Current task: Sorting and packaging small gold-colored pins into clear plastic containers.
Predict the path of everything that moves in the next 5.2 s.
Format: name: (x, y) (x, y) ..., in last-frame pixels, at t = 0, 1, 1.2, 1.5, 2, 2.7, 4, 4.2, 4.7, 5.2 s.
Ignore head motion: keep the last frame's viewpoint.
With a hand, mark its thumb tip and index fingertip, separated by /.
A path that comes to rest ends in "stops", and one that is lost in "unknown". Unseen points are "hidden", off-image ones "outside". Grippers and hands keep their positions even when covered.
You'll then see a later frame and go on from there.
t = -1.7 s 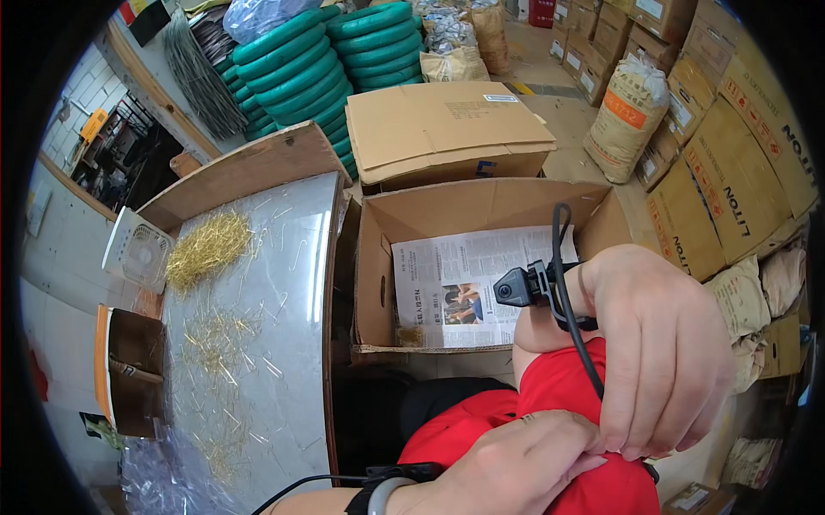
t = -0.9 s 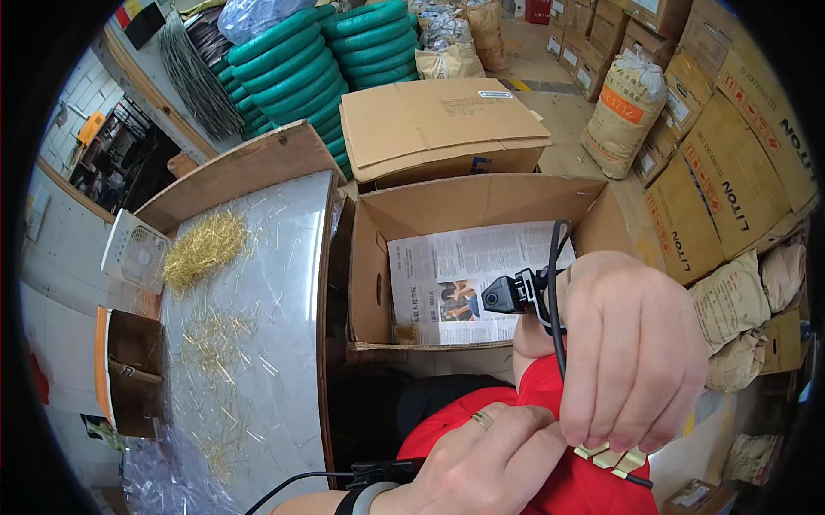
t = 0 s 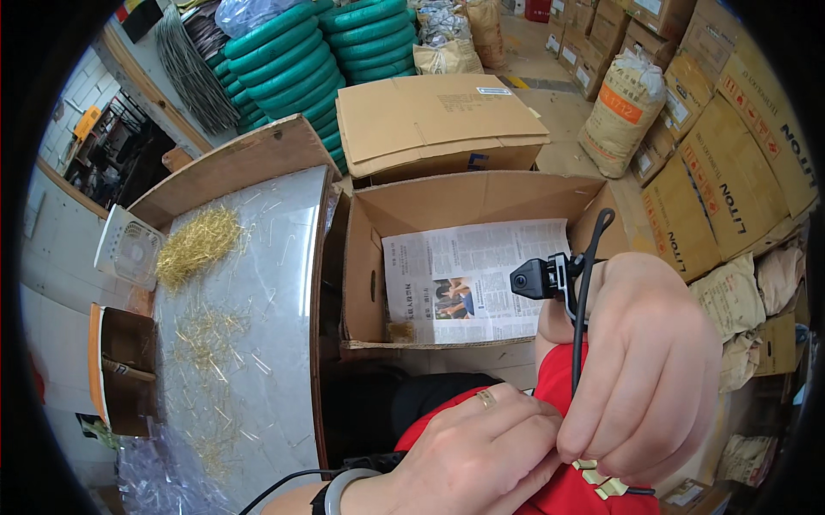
large clump of gold pins: (197, 245) (197, 245) (197, 245) (197, 245) (197, 245) (190, 248) (183, 274) stops
left hand: (553, 449)/(552, 440) outside/(331, 511) outside/(335, 509) (390, 489)/(406, 474) (480, 442)/(539, 424) (320, 384)/(327, 377) (312, 512)/(305, 514) stops
right hand: (660, 437)/(635, 460) (697, 290)/(683, 311) (542, 85)/(540, 92) (662, 41)/(649, 97) (613, 359)/(598, 376) (199, 224)/(191, 214) (203, 379)/(190, 344) (221, 399)/(202, 358) (256, 407)/(233, 385) (258, 349)/(239, 337)

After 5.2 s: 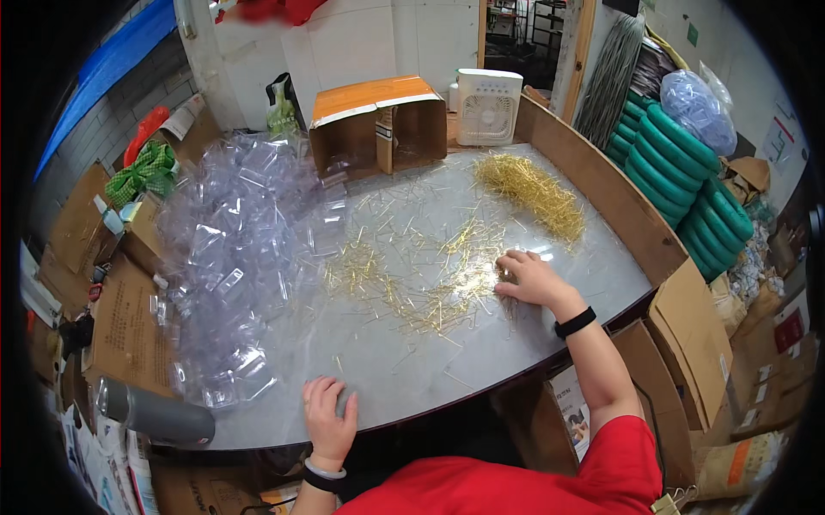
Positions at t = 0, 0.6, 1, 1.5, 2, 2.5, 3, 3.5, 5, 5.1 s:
large clump of gold pins: (531, 192) (531, 192) (531, 192) (507, 201) (513, 177) (536, 208) stops
left hand: (352, 398)/(341, 387) (358, 397)/(347, 389) (362, 396)/(350, 386) (363, 399)/(351, 390) (364, 400)/(352, 388) (363, 398)/(349, 387) (370, 401)/(355, 380) (384, 399)/(371, 371) (364, 422)/(353, 402) (374, 426)/(365, 409)
right hand: (497, 294)/(494, 268) (479, 250)/(481, 229) (457, 296)/(457, 259) (526, 217)/(525, 183) (543, 189)/(540, 163) (523, 254)/(521, 225) (436, 351)/(429, 330) (433, 388)/(447, 345) (417, 346)/(407, 334) (430, 331)/(418, 322)

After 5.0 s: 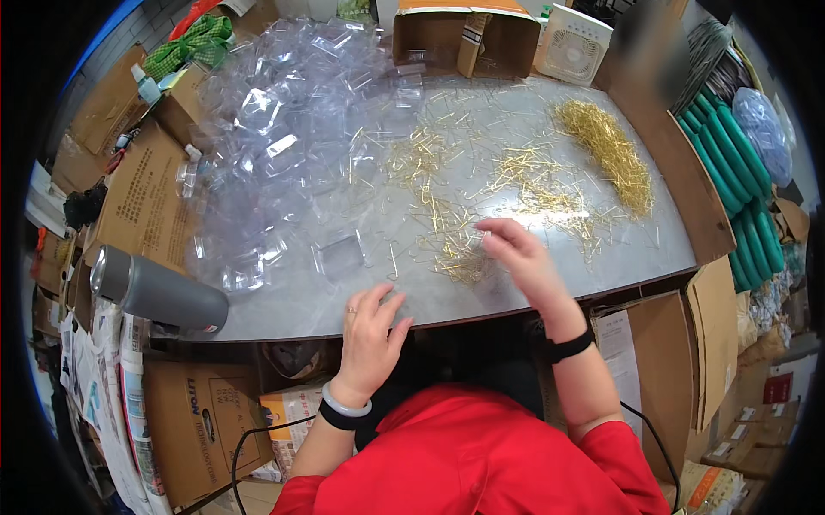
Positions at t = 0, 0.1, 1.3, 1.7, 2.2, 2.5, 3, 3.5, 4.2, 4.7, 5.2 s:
left hand: (406, 322)/(400, 298) (417, 329)/(413, 307) (516, 371)/(531, 349) (523, 361)/(538, 351) (503, 307)/(508, 302) (493, 279)/(507, 287) (554, 383)/(571, 360) (609, 367)/(634, 378) (601, 276)/(613, 300) (546, 375)/(564, 342) (548, 351)/(565, 342)
right hand: (486, 244)/(476, 230) (509, 228)/(495, 217) (474, 217)/(468, 201) (446, 192)/(439, 173) (388, 212)/(378, 198) (389, 205)/(379, 194) (394, 251)/(379, 234) (323, 335)/(306, 324) (313, 412)/(300, 408) (662, 194)/(665, 172) (583, 202)/(582, 191)

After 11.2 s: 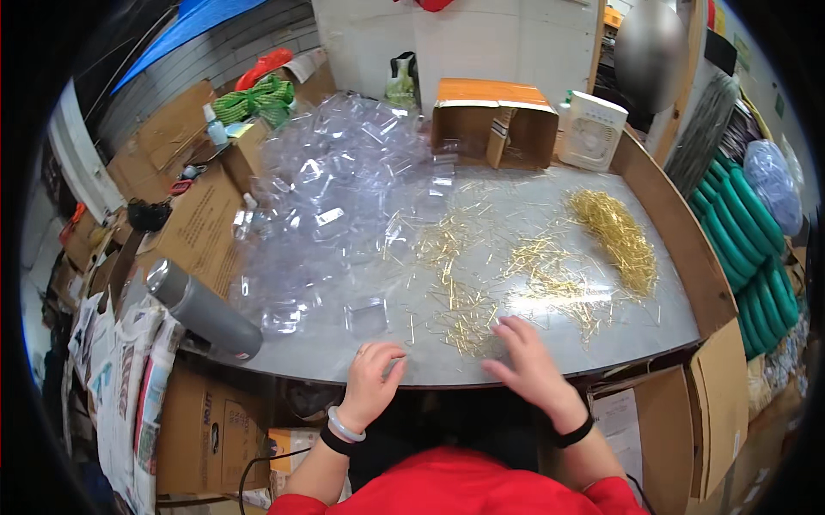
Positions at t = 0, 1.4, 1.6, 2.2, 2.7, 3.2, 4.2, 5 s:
small bunch of gold pins: (469, 326) (460, 316) (451, 324) (453, 329) (463, 322) (443, 343) (461, 348) (455, 351)
left hand: (402, 365)/(402, 355) (434, 378)/(418, 332) (444, 378)/(429, 332) (450, 371)/(432, 333) (446, 372)/(432, 342) (450, 371)/(437, 326) (455, 364)/(455, 330) (451, 371)/(438, 332)
right hand: (488, 358)/(493, 325) (469, 364)/(463, 342) (467, 361)/(457, 348) (469, 356)/(465, 339) (476, 348)/(474, 328) (468, 363)/(454, 344) (469, 372)/(472, 336) (475, 365)/(472, 339)

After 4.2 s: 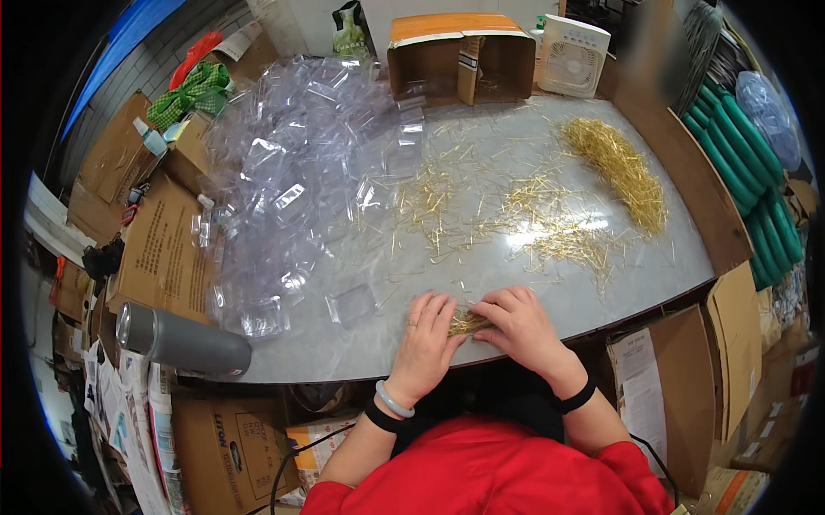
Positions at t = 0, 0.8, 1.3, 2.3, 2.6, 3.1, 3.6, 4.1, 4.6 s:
small bunch of gold pins: (465, 322) (457, 327) (467, 321) (460, 316) (456, 321) (452, 327) (441, 322) (470, 324) (470, 323)
left hand: (461, 338)/(455, 302) (458, 347)/(436, 306) (467, 340)/(464, 305) (458, 331)/(445, 304) (458, 335)/(450, 308) (443, 363)/(418, 318) (448, 347)/(428, 312) (471, 345)/(457, 302) (470, 339)/(465, 306)
right hand: (478, 344)/(475, 304) (483, 336)/(476, 309) (472, 330)/(467, 294) (718, 501)/(784, 203) (748, 460)/(772, 187) (479, 349)/(474, 295) (462, 336)/(451, 312) (498, 335)/(501, 285) (492, 346)/(489, 291)

